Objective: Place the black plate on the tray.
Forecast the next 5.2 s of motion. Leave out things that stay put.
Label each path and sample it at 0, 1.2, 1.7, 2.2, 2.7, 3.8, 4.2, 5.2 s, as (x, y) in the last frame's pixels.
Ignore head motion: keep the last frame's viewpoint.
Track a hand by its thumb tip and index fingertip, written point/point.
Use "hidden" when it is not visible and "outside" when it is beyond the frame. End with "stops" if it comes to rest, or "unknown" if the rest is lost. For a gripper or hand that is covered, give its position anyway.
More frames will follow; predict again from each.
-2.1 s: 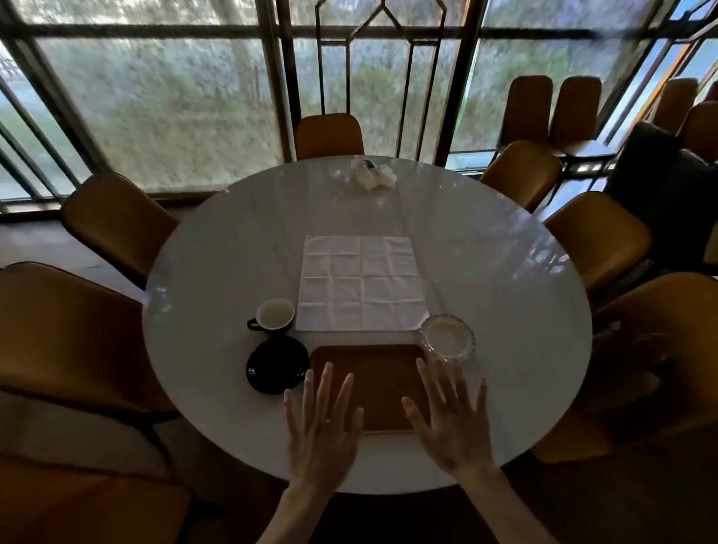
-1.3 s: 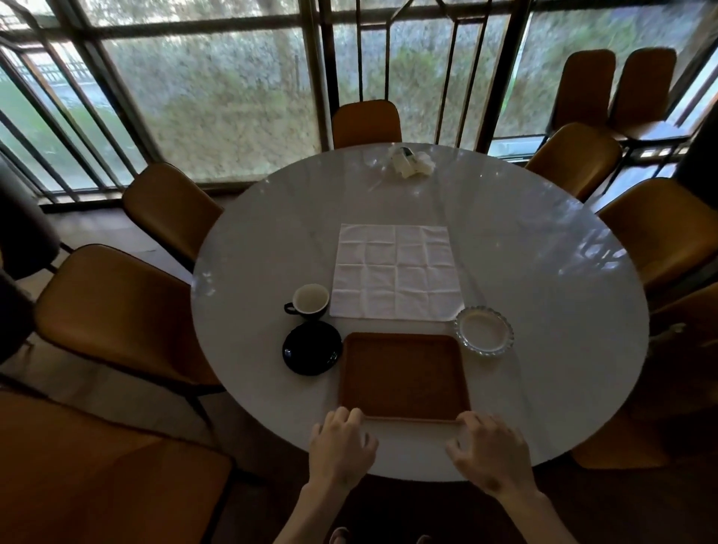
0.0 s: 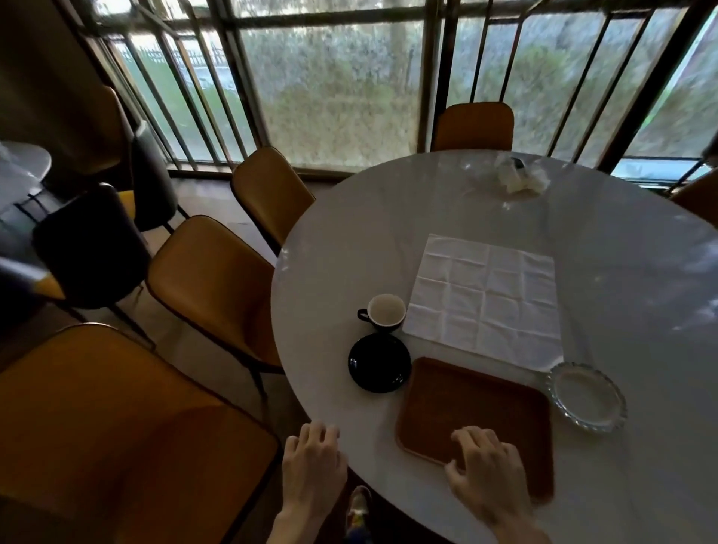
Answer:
black plate: (379, 362) (379, 362) (378, 361) (380, 361) (396, 360) (438, 399) (438, 394) (430, 392)
left hand: (339, 459)/(339, 449) (343, 351)/(340, 360) (351, 353)/(347, 361) (353, 354)/(350, 360) (367, 348)/(365, 355) (408, 380)/(405, 386) (409, 374)/(404, 382) (392, 361)/(392, 368)
right hand: (448, 470)/(448, 447) (407, 365)/(412, 363) (405, 353)/(408, 358) (407, 353)/(408, 359) (428, 353)/(427, 353) (472, 398)/(470, 400) (471, 390)/(470, 393) (480, 384)/(478, 390)

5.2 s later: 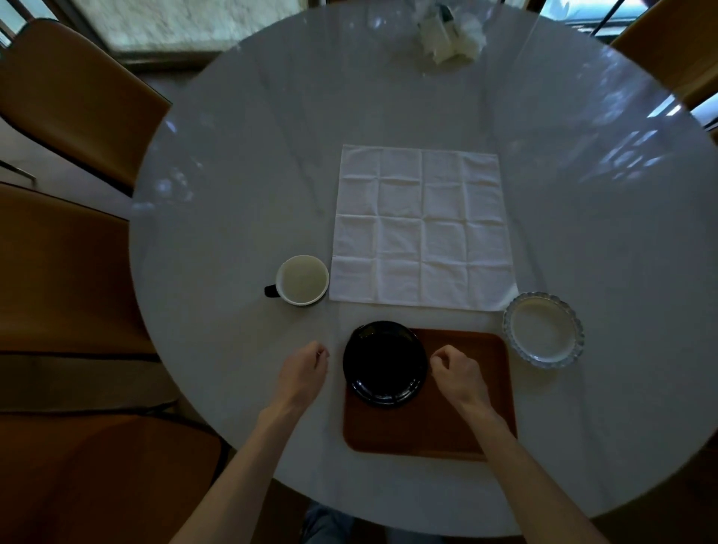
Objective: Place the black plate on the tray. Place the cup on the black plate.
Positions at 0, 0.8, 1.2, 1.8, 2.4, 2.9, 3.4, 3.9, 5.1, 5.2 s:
black cup with white interior: (302, 280) (302, 280) (302, 280) (302, 280) (302, 280) (301, 281) (302, 278) (304, 263) (403, 332) (402, 346)
left hand: (322, 354)/(324, 363) (295, 403)/(299, 402) (277, 384)/(278, 370) (252, 328)/(256, 316) (271, 299)/(271, 289) (281, 301)/(277, 289) (285, 298)/(281, 273) (288, 288)/(285, 266) (377, 360)/(373, 317) (378, 376)/(375, 327)
right hand: (434, 358)/(432, 365) (414, 388)/(417, 367) (370, 373)/(371, 343) (319, 321)/(327, 292) (316, 307)/(325, 276) (306, 307)/(311, 265) (304, 305)/(308, 257) (311, 299)/(315, 244) (406, 382)/(430, 307) (408, 396)/(428, 323)

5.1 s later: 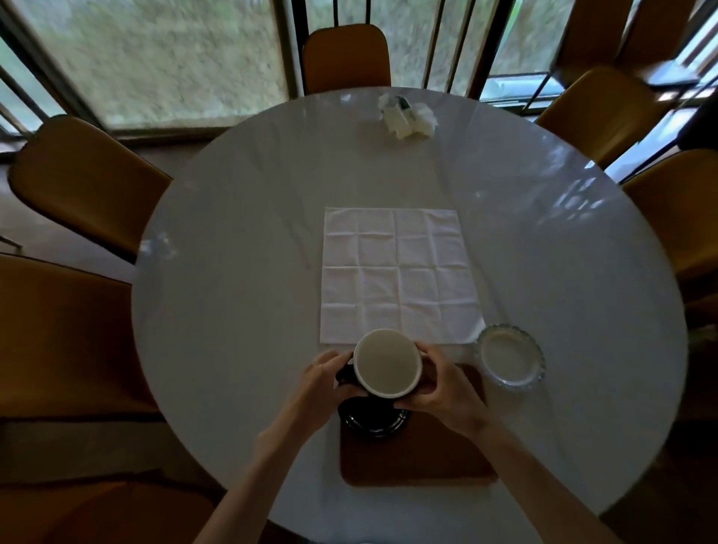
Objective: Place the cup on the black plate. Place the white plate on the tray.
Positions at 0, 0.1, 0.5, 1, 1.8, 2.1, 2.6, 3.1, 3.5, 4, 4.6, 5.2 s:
black cup with white interior: (387, 363) (388, 376) (387, 405) (382, 406) (375, 399) stops
left hand: (367, 389)/(361, 353) (369, 404)/(363, 362) (371, 431)/(357, 380) (365, 434)/(355, 385) (358, 424)/(349, 381) (356, 423)/(347, 382) (334, 417)/(331, 413) (377, 452)/(371, 447) (409, 452)/(403, 444) (456, 403)/(451, 401) (483, 343)/(480, 347) (482, 340)/(477, 348)
right hand: (393, 405)/(407, 341) (395, 419)/(407, 355) (395, 450)/(404, 381) (386, 445)/(397, 385) (379, 430)/(391, 376) (381, 430)/(398, 379) (414, 409)/(417, 401) (446, 443)/(448, 418) (486, 484)/(493, 455) (567, 452)/(573, 438) (561, 375)/(570, 378) (547, 357)/(550, 371)

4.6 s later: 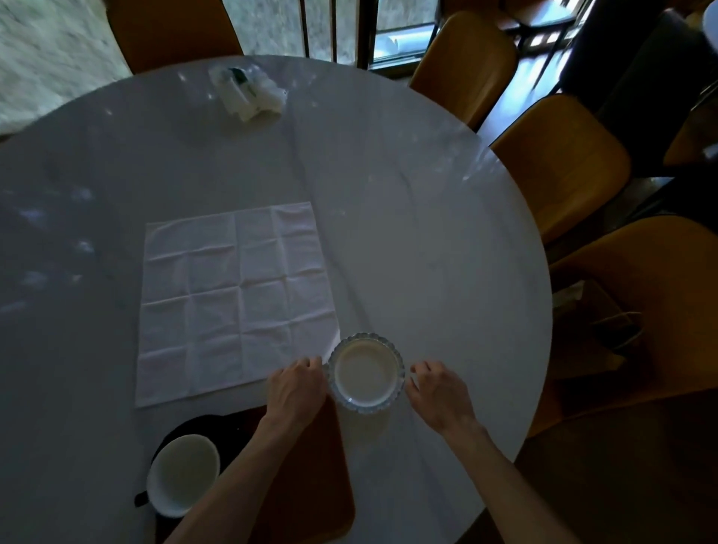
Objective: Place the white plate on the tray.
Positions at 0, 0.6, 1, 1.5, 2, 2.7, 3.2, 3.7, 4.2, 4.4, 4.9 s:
white plate with patterned rim: (366, 372) (365, 373) (366, 371) (364, 353) (323, 406) (296, 441) (296, 447) (298, 445) (299, 438) (299, 437) (302, 430)
left hand: (320, 372)/(316, 378) (328, 363)/(324, 372) (331, 361)/(327, 377) (320, 348)/(321, 363) (269, 413)/(271, 431) (244, 464)/(253, 486) (247, 474)/(260, 482) (249, 475)/(263, 485) (252, 469)/(264, 478) (250, 465)/(262, 475) (245, 479)/(253, 500)
right hand: (411, 387)/(420, 389) (401, 365)/(409, 378) (402, 367)/(411, 385) (404, 348)/(410, 372) (363, 393)/(372, 413) (329, 419)/(332, 433) (324, 422)/(328, 431) (322, 420)/(329, 423) (322, 412)/(335, 422) (323, 413)/(337, 423) (333, 418)/(341, 428)

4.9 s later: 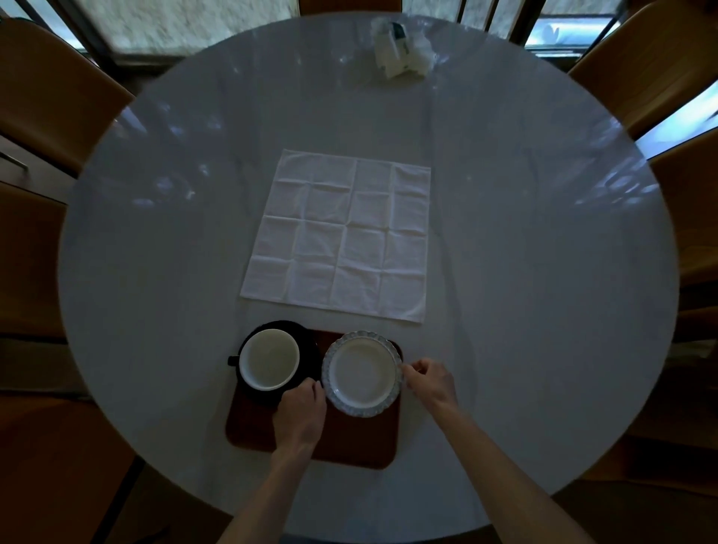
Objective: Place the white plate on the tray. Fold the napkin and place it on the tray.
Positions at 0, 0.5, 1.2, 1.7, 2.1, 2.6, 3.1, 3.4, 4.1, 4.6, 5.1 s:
white cloth napkin: (344, 230) (344, 230) (344, 230) (344, 230) (344, 230) (349, 237) (349, 235) (351, 218) (337, 201) (332, 222) (338, 235)
left hand: (314, 384)/(317, 404) (303, 387)/(296, 409) (232, 295)/(222, 299) (264, 210)/(259, 210) (303, 177)/(300, 177) (305, 169)/(305, 158) (305, 163)/(302, 158) (296, 129)/(299, 126) (268, 127)/(268, 123) (252, 192)/(252, 187) (256, 255)/(253, 251)
right hand: (402, 367)/(406, 379) (402, 391)/(408, 388) (362, 338)/(373, 327) (375, 255)/(377, 241) (387, 199)/(387, 194) (394, 175)/(402, 167) (408, 166)/(412, 167) (419, 145)/(422, 143) (424, 148)/(428, 144) (420, 217)/(419, 211) (414, 277)/(410, 273)

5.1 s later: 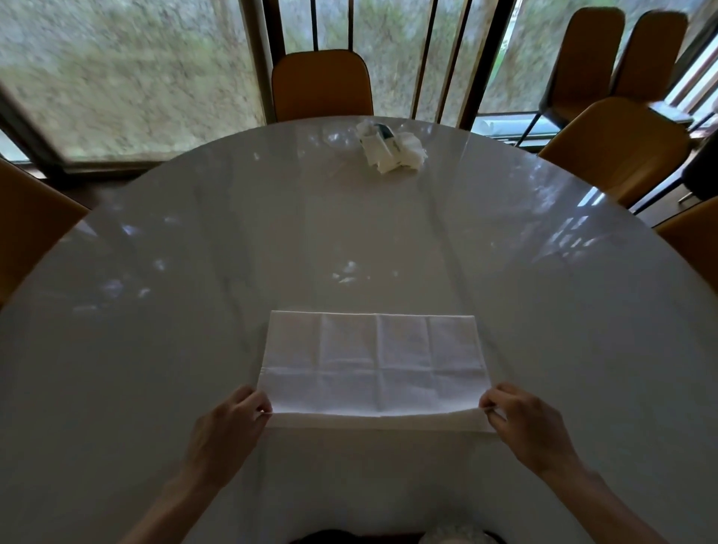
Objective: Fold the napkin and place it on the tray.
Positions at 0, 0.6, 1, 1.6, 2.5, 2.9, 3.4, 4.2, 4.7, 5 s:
white cloth napkin: (376, 369) (377, 372) (377, 372) (378, 376) (371, 382) (371, 382) (371, 376) (381, 309) (384, 304) (372, 371)
left hand: (267, 419)/(263, 417) (275, 372)/(285, 380) (369, 316)/(372, 305) (351, 319)/(350, 321) (329, 377)/(329, 360) (319, 379)/(317, 366) (319, 360)/(312, 359) (318, 260)/(316, 265) (306, 259)/(313, 261) (309, 305)/(313, 311)
right hand: (492, 418)/(487, 415) (478, 424)/(477, 421) (399, 418)/(407, 417) (426, 401)/(431, 397) (417, 388)/(418, 371) (420, 387)/(420, 368) (422, 373)/(423, 368) (451, 279)/(455, 280) (458, 271)/(461, 276) (440, 311)/(441, 317)

